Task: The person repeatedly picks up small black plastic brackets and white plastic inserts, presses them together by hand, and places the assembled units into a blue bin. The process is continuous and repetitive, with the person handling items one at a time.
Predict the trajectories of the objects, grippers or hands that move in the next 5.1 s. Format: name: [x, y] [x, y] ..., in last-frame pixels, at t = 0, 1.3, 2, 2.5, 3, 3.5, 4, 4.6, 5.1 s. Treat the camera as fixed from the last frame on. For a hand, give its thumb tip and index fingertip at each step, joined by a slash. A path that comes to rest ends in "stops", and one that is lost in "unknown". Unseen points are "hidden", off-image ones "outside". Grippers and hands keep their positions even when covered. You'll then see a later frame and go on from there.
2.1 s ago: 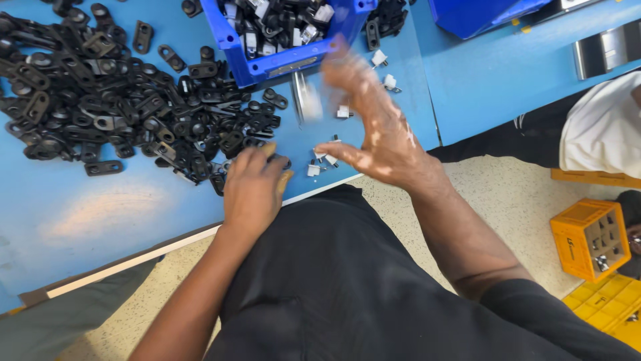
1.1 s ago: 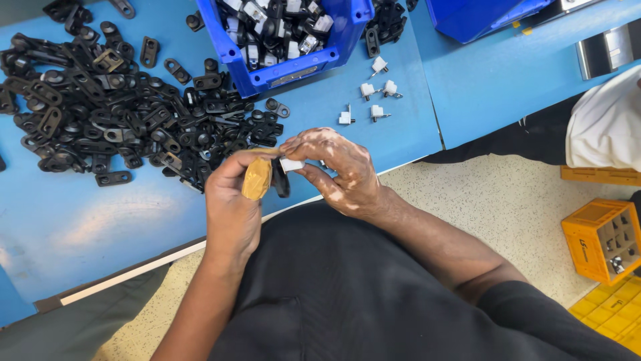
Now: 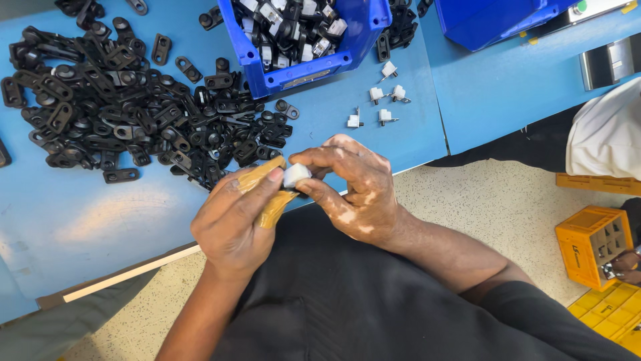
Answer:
black plastic bracket: [283, 180] [302, 160] [312, 172] [319, 169] [326, 175] hidden hidden hidden hidden
white plastic insert: [296, 175] [315, 164] [351, 165] [322, 198] [326, 191] hidden hidden hidden hidden
black plastic bracket: hidden hidden hidden hidden hidden hidden [274, 152] [297, 182] [291, 185]
white plastic insert: [326, 157] [326, 157] [326, 157] [326, 157] [326, 157] [326, 157] [329, 146] [314, 164] [314, 182]
left hand: [291, 189]/[276, 169] [301, 170]/[285, 146] [290, 186]/[275, 171] [295, 182]/[287, 163] [308, 151]/[300, 138] [276, 158]/[272, 142] [275, 155]/[276, 137] [282, 171]/[297, 163] [284, 174]/[295, 174]
right hand: [298, 181]/[299, 156] [308, 186]/[320, 156] [318, 181]/[329, 159] [308, 219]/[333, 181] [310, 213]/[343, 148] [329, 138]/[331, 112] [319, 156]/[321, 142] [322, 167]/[318, 152] [321, 179]/[313, 176]

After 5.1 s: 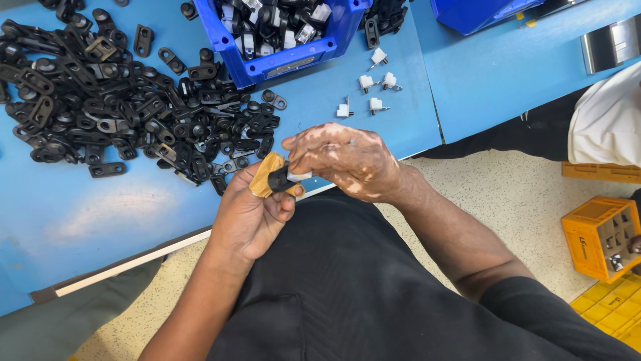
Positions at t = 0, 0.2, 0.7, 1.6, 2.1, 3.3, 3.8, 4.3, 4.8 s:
black plastic bracket: [280, 178] [293, 180] [283, 153] [274, 167] [283, 176] [280, 170] [299, 172] [282, 172] hidden
white plastic insert: [299, 174] [298, 168] [296, 160] [286, 171] [300, 166] [293, 186] [296, 195] [292, 187] hidden
left hand: [273, 168]/[284, 167] [280, 170]/[285, 159] [282, 174]/[262, 140] [281, 182]/[257, 156] [264, 178]/[252, 161] [263, 171]/[253, 157] [275, 175]/[265, 155] [240, 144]/[247, 136] [276, 160]/[262, 147]
right hand: [308, 171]/[298, 167] [306, 167]/[295, 156] [295, 175]/[308, 146] [287, 184]/[296, 162] [287, 182]/[310, 145] [281, 215]/[298, 175] [282, 223]/[311, 179] [288, 214]/[303, 146] [318, 122]/[325, 82]

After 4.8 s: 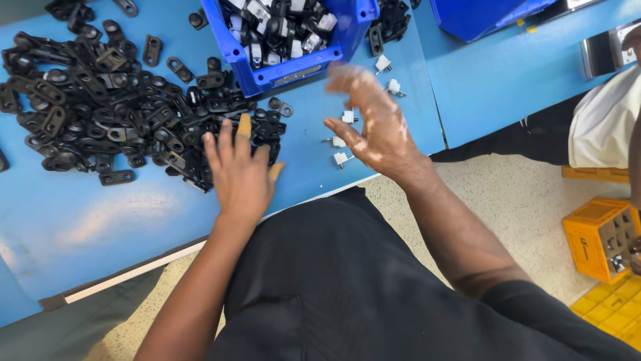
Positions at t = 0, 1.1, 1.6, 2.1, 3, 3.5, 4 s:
black plastic bracket: hidden [280, 172] [271, 193] [280, 172] [288, 164] [279, 161] [279, 163]
white plastic insert: [339, 141] [308, 168] [286, 183] [291, 167] [298, 167] [311, 158] [286, 182]
left hand: [278, 163]/[264, 151] [267, 173]/[268, 157] [264, 173]/[279, 179] [285, 185]/[269, 153] [274, 174]/[258, 155] [261, 175]/[243, 156] [269, 157]/[254, 146]
right hand: [320, 127]/[327, 87] [310, 176]/[310, 156] [299, 186]/[286, 182] [293, 180]/[294, 152] [292, 182]/[300, 155] [291, 171]/[299, 152] [279, 193]/[283, 146]

